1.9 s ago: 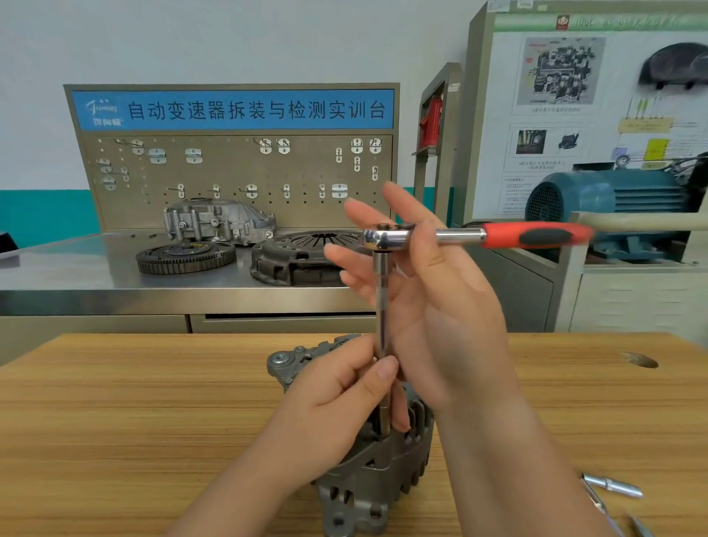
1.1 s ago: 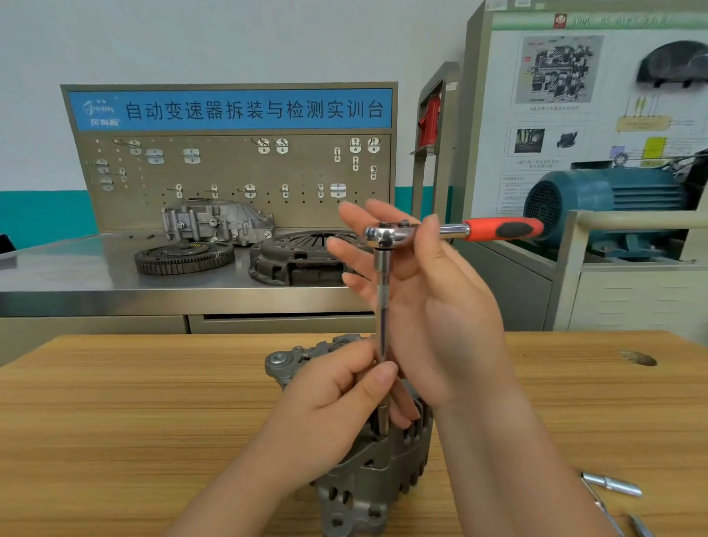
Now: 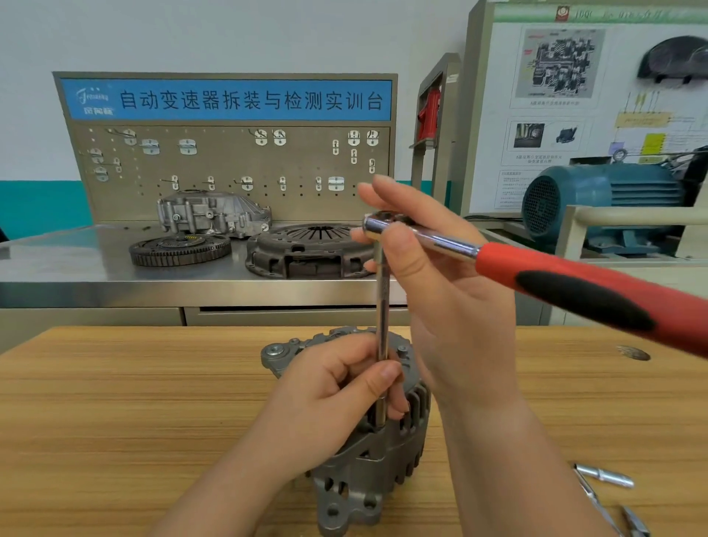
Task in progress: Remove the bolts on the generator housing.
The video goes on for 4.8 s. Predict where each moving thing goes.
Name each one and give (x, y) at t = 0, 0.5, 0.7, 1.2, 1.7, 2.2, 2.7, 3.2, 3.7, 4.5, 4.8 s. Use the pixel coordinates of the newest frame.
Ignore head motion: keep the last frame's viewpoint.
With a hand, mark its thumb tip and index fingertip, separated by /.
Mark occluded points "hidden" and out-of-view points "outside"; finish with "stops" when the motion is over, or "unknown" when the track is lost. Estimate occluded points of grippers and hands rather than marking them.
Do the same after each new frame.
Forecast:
left hand: (394, 361)/(406, 373) (391, 362)/(408, 362) (395, 364)/(406, 368) (394, 360)/(407, 372) (395, 355)/(413, 366) (397, 354)/(406, 360) (396, 356)/(408, 364) (388, 351)/(405, 362) (389, 347)/(407, 356) (391, 351)/(405, 366) (395, 354)/(403, 357)
right hand: (386, 222)/(371, 176) (395, 209)/(374, 181) (371, 231)/(355, 189) (408, 213)/(387, 185) (439, 202)/(375, 178) (380, 221)/(376, 165) (377, 232)/(360, 196) (423, 209)/(388, 172) (416, 211)/(390, 168) (422, 215)/(386, 183) (371, 221)/(336, 196)

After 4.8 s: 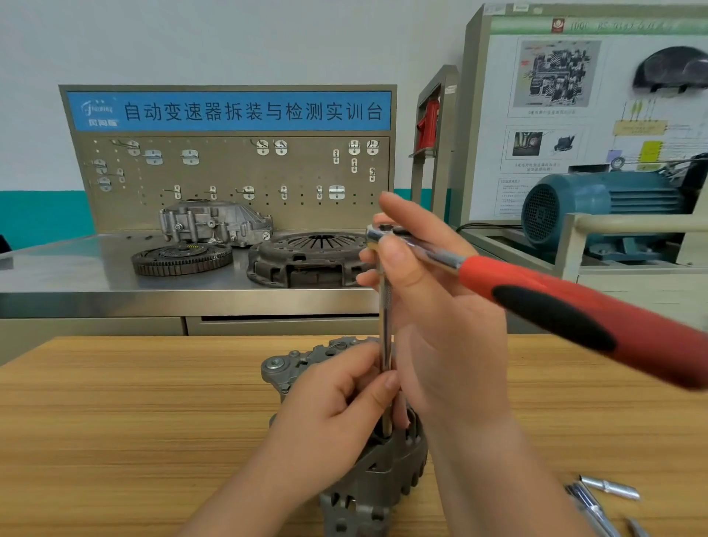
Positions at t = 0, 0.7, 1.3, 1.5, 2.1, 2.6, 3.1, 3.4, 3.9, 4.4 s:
red-handled ratchet wrench with extension and socket: (383, 236) (380, 238) (377, 237) (381, 237) (379, 239) (377, 240) (368, 240) (366, 240) (365, 239) (373, 238)
right hand: (373, 235)/(338, 211) (376, 240)/(373, 201) (358, 240)/(339, 208) (411, 230)/(383, 191) (406, 229)/(379, 184) (364, 247)/(358, 201) (402, 247)/(368, 197) (386, 237)/(360, 191) (370, 245)/(364, 195) (414, 235)/(369, 193)

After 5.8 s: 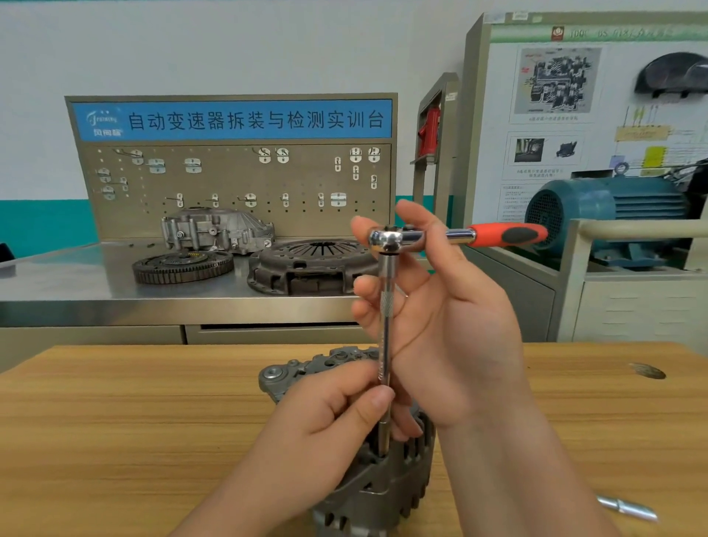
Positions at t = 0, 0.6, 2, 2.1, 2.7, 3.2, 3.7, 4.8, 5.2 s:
red-handled ratchet wrench with extension and socket: (389, 240) (401, 238) (373, 240) (373, 238) (387, 240) (384, 241) (375, 246) (376, 238) (386, 239)
left hand: (390, 385)/(414, 401) (391, 387)/(412, 395) (393, 389)/(412, 382) (391, 388)/(412, 380) (391, 387)/(411, 386) (394, 382)/(409, 377) (394, 400)/(410, 386) (391, 392)/(411, 385) (394, 389)/(413, 375)
right hand: (421, 223)/(393, 209) (435, 224)/(399, 203) (383, 243)/(373, 198) (374, 245)/(366, 194) (432, 226)/(378, 207) (417, 219)/(382, 203) (394, 246)/(367, 218) (412, 231)/(388, 199) (426, 226)/(376, 202)

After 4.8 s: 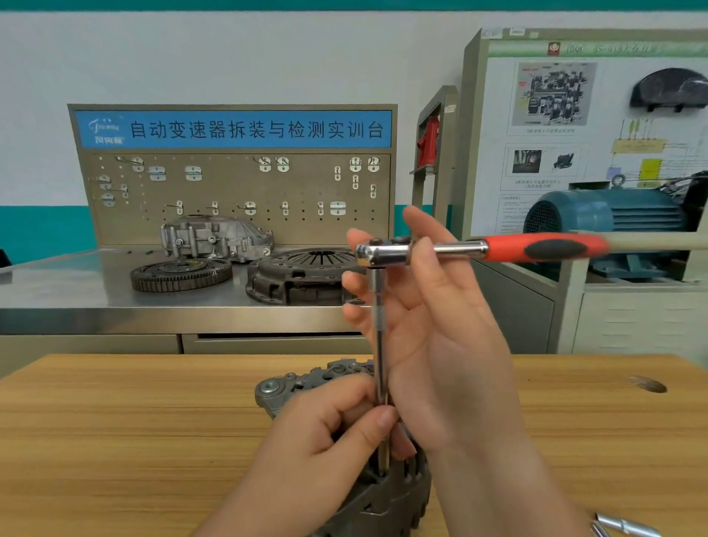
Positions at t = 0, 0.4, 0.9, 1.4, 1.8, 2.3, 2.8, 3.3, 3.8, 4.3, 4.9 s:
red-handled ratchet wrench with extension and socket: (377, 254) (387, 254) (382, 253) (388, 253) (377, 254) (394, 253) (383, 254) (378, 253) (389, 252) stops
right hand: (413, 248)/(389, 215) (427, 243)/(377, 217) (423, 239)/(381, 213) (433, 244)/(378, 235) (408, 251)/(395, 212) (438, 240)/(397, 229) (411, 235)/(389, 223) (391, 251)/(378, 234) (393, 256)/(387, 252) (439, 238)/(398, 230) (422, 234)/(401, 228)

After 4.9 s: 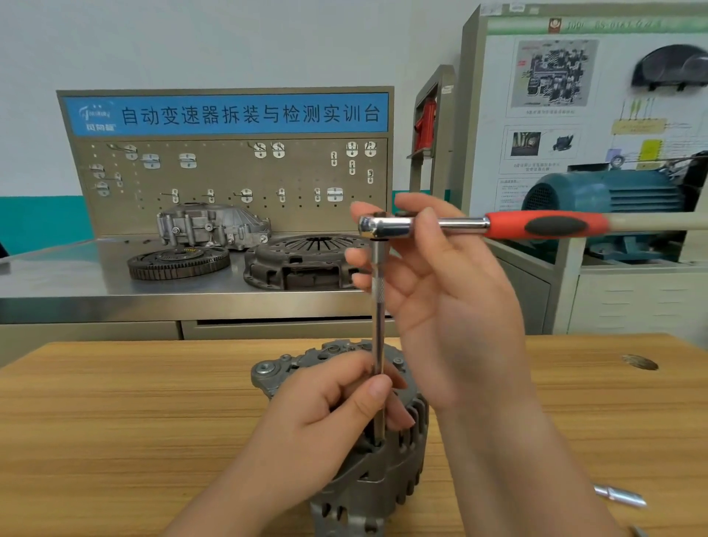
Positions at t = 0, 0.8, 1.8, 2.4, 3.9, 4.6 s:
right hand: (409, 208)/(389, 203) (432, 214)/(392, 203) (394, 215)/(387, 194) (388, 217)/(371, 186) (402, 208)/(383, 193) (426, 210)/(386, 199)

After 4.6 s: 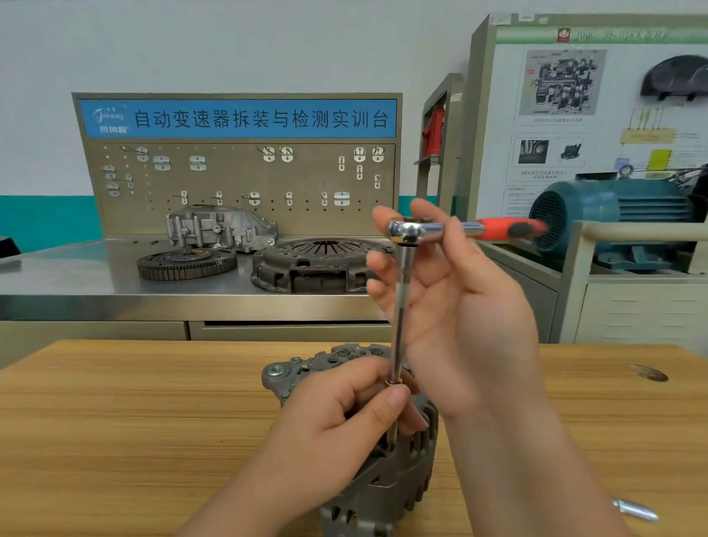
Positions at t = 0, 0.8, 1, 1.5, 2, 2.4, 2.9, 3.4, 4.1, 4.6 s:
red-handled ratchet wrench with extension and socket: (407, 231) (392, 231) (391, 230) (386, 231) (387, 231) (409, 230) (394, 229) (390, 229) (401, 230) (394, 229)
left hand: (401, 382)/(420, 385) (403, 385)/(418, 389) (402, 387)/(415, 390) (399, 384)/(412, 387) (400, 384)/(414, 392) (403, 380)/(423, 384) (399, 379)/(420, 377) (400, 386)/(418, 382) (406, 374)/(419, 380) (400, 373)/(421, 368)
right hand: (444, 218)/(403, 206) (428, 219)/(408, 197) (405, 234)/(389, 210) (397, 231)/(388, 210) (415, 226)/(399, 212) (450, 222)/(408, 204) (430, 217)/(402, 208) (416, 228)/(411, 205) (440, 223)/(389, 199) (429, 228)/(387, 203)

